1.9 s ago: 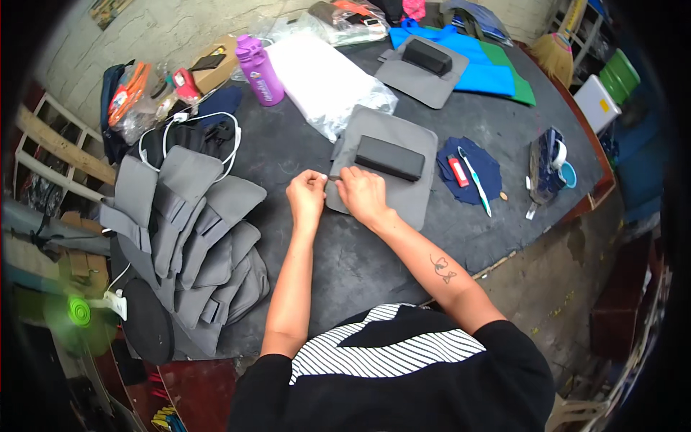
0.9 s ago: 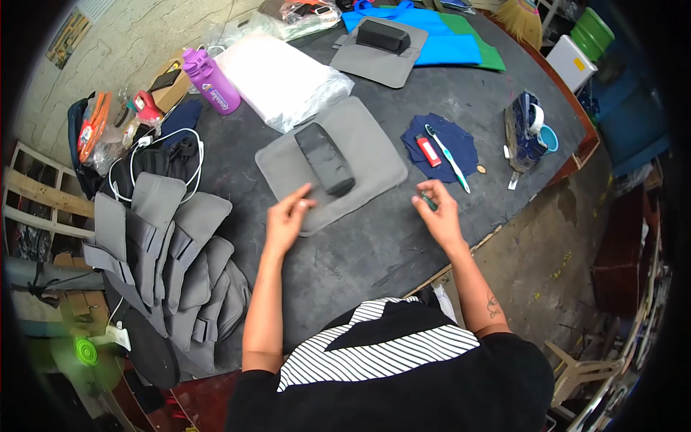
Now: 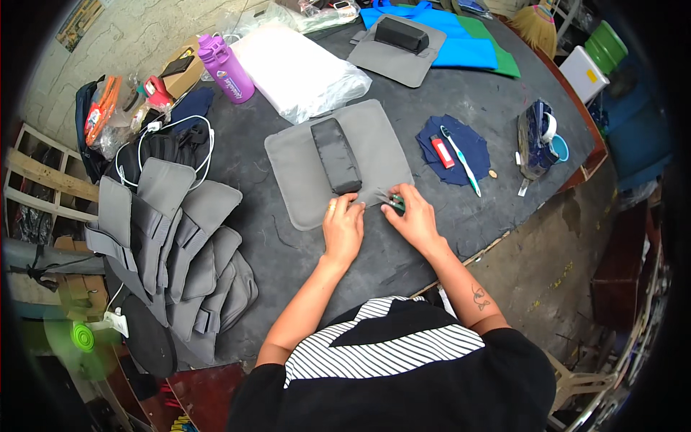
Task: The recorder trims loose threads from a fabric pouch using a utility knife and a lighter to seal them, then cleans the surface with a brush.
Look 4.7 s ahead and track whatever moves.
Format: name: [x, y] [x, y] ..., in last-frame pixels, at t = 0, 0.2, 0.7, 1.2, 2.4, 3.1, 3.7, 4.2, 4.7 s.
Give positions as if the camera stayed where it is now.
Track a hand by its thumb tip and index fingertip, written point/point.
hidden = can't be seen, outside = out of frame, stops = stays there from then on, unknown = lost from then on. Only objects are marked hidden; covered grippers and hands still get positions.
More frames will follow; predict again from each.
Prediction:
gray fabric pouch with strap: [338, 164] [338, 163] [338, 165] [337, 165] [357, 114] [361, 131] [353, 126] [348, 132] [349, 135]
green-handled thread snips: [392, 202] [381, 211] [369, 215] [361, 216] [435, 145] [408, 152] [406, 146] [419, 154] [369, 198]
left hand: [361, 212]/[359, 205] [358, 210]/[358, 206] [346, 221]/[340, 216] [341, 216]/[339, 213] [317, 178]/[279, 157] [471, 318]/[462, 316] [367, 209]/[343, 176] [317, 203]/[314, 185] [323, 196]/[321, 191]
right hand: [388, 207]/[395, 195] [382, 217]/[387, 208] [372, 220]/[376, 210] [364, 221]/[367, 213] [407, 135]/[418, 126] [401, 126]/[396, 131] [398, 127]/[396, 128] [409, 161]/[416, 161] [367, 202]/[372, 187]

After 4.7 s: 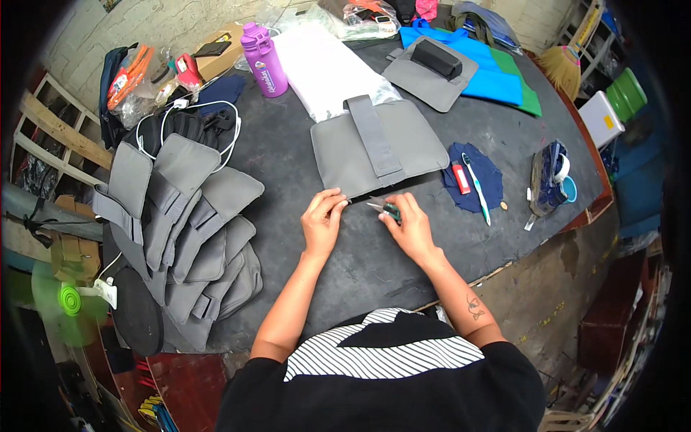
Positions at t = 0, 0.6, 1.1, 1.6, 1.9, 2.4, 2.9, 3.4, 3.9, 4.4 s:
green-handled thread snips: [387, 211] [367, 201] [363, 202] [351, 211] [356, 218] [390, 199] [381, 195] [433, 178] [403, 199] [389, 191]
left hand: [342, 202]/[342, 196] [348, 207]/[344, 194] [342, 209]/[340, 207] [340, 216]/[339, 215] [339, 222]/[336, 220] [320, 222]/[318, 211] [327, 209]/[327, 206] [390, 258]/[393, 257] [334, 209]/[334, 199] [337, 199]/[339, 196]
right hand: [384, 214]/[391, 200] [372, 208]/[375, 199] [364, 208]/[362, 199] [358, 215]/[359, 206] [360, 220]/[361, 211] [382, 206]/[387, 192] [374, 202]/[381, 186] [415, 177]/[426, 168] [390, 195]/[397, 197] [373, 192]/[382, 193]

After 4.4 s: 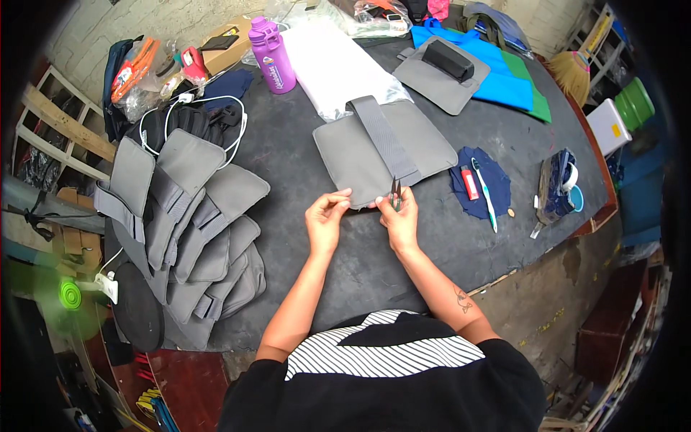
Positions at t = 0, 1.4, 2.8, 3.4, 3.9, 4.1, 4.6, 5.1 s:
green-handled thread snips: [396, 194] [465, 179] [462, 148] [441, 131] [433, 124] [434, 130] [423, 126] [422, 124]
left hand: [344, 201]/[345, 198] [367, 175]/[362, 153] [408, 111]/[408, 103] [413, 82]/[409, 93] [405, 76]/[408, 93] [408, 97]/[404, 104] stops
right hand: [380, 195]/[390, 197] [448, 177]/[445, 180] [442, 152]/[448, 146] [430, 129]/[443, 121] [425, 124]/[434, 123] [429, 130]/[438, 126] [418, 126]/[427, 120] [418, 126]/[426, 119]

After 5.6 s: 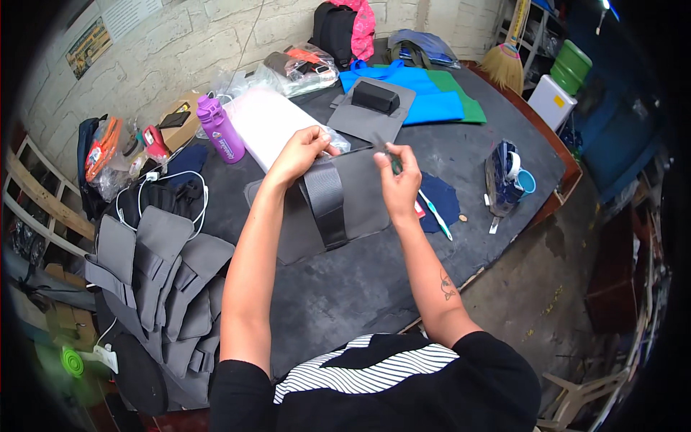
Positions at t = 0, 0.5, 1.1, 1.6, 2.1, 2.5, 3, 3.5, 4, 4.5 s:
gray fabric pouch with strap: [323, 206] [326, 207] [326, 207] [332, 225] [326, 229] [328, 235] [333, 246] [342, 240] [345, 239] [334, 240]
green-handled thread snips: [391, 158] [371, 155] [382, 158] [338, 205] [352, 233] [358, 132] [362, 96] [401, 179] [407, 242] [407, 242]
red lighter: [419, 210] [419, 210] [419, 210] [419, 210] [419, 210] hidden hidden hidden [413, 199] [369, 203]
left hand: [332, 135]/[330, 147] [332, 128]/[329, 142] [290, 169]/[295, 178] [309, 194]/[319, 189] [327, 225]/[328, 216] [340, 263]/[323, 229] [331, 289]/[325, 260] [321, 205]/[315, 192] [312, 183]/[306, 172] [321, 196]/[319, 187]
right hand: [375, 155]/[385, 147] [360, 152]/[370, 146] [371, 169]/[375, 162] [333, 220]/[344, 198] [346, 242]/[349, 238] [345, 142]/[350, 145] [354, 93]/[357, 99] [393, 178]/[402, 170] [417, 202]/[421, 201] [369, 203]/[371, 195]

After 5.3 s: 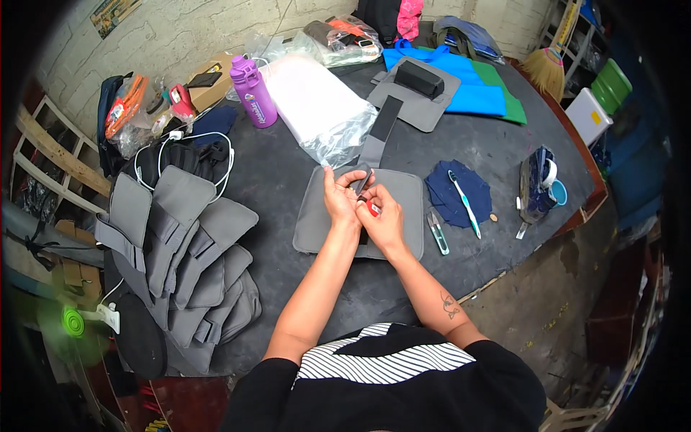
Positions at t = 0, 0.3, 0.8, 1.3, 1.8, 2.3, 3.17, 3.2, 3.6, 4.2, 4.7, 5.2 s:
gray fabric pouch with strap: [358, 214] [360, 212] [360, 213] [360, 213] [363, 212] [374, 190] [380, 193] [382, 192] [384, 192] stops
green-handled thread snips: [437, 232] [437, 232] [437, 232] [437, 232] [437, 232] [437, 232] [437, 232] [437, 232] [469, 229] [403, 238] [435, 227] [426, 234]
red lighter: [373, 207] [382, 201] [381, 198] [383, 195] [389, 223] [404, 227] [455, 214] [459, 213] [470, 227] stops
left hand: [323, 167]/[360, 175] [318, 165]/[349, 178] [325, 161]/[355, 177] [330, 154]/[362, 169] [335, 189]/[329, 186] [360, 208]/[379, 212] [378, 239]/[385, 227] [381, 239]/[387, 226] [388, 238]/[387, 233] [381, 229]/[382, 229] [407, 231]/[411, 222] [402, 220]/[402, 220]
right hand: [359, 204]/[368, 200] [362, 197]/[373, 195] [366, 191]/[375, 188] [368, 185]/[379, 184] [389, 216]/[388, 219] [390, 224]/[404, 220] [445, 214]/[457, 205] [448, 215]/[461, 206] [472, 234]/[471, 226] [403, 244]/[409, 237] [431, 232]/[440, 226] [422, 239]/[430, 235]

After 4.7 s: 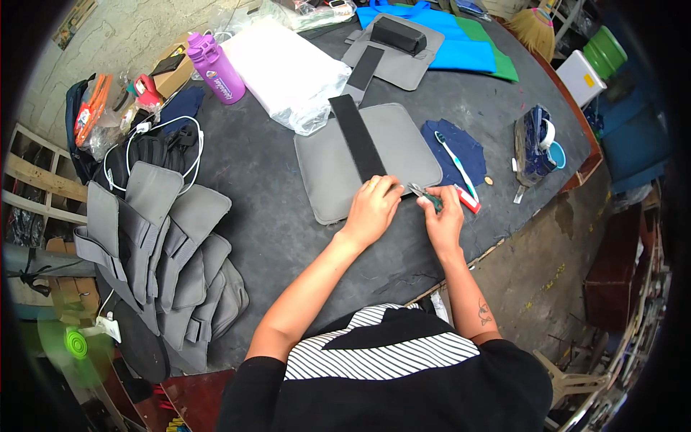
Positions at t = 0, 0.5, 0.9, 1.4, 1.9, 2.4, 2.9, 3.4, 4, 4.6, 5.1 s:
gray fabric pouch with strap: [367, 160] [368, 156] [368, 156] [371, 158] [334, 218] [352, 226] [365, 240] [364, 218] [369, 216] [357, 210] [353, 207]
green-handled thread snips: [425, 197] [416, 204] [420, 202] [449, 153] [451, 199] stops
red lighter: [466, 198] [466, 198] [466, 198] [466, 198] [466, 198] hidden hidden hidden [468, 192] [390, 190] [383, 183]
left hand: [394, 200]/[398, 191] [389, 188]/[389, 188] [382, 183]/[384, 181] [365, 153]/[341, 129] [346, 210]/[334, 180] [381, 235]/[375, 201] [381, 258]/[372, 225] [370, 219]/[361, 197] [358, 167]/[369, 151] [338, 137]/[356, 122] [336, 138]/[354, 123]
right hand: [422, 199]/[430, 193] [412, 208]/[421, 203] [415, 203]/[423, 199] [442, 157]/[454, 147] [397, 226]/[393, 207] [354, 112]/[378, 90] [354, 89]/[363, 59] [331, 77]/[331, 64] [461, 185]/[466, 179] [372, 177]/[383, 174] [368, 171]/[379, 166]

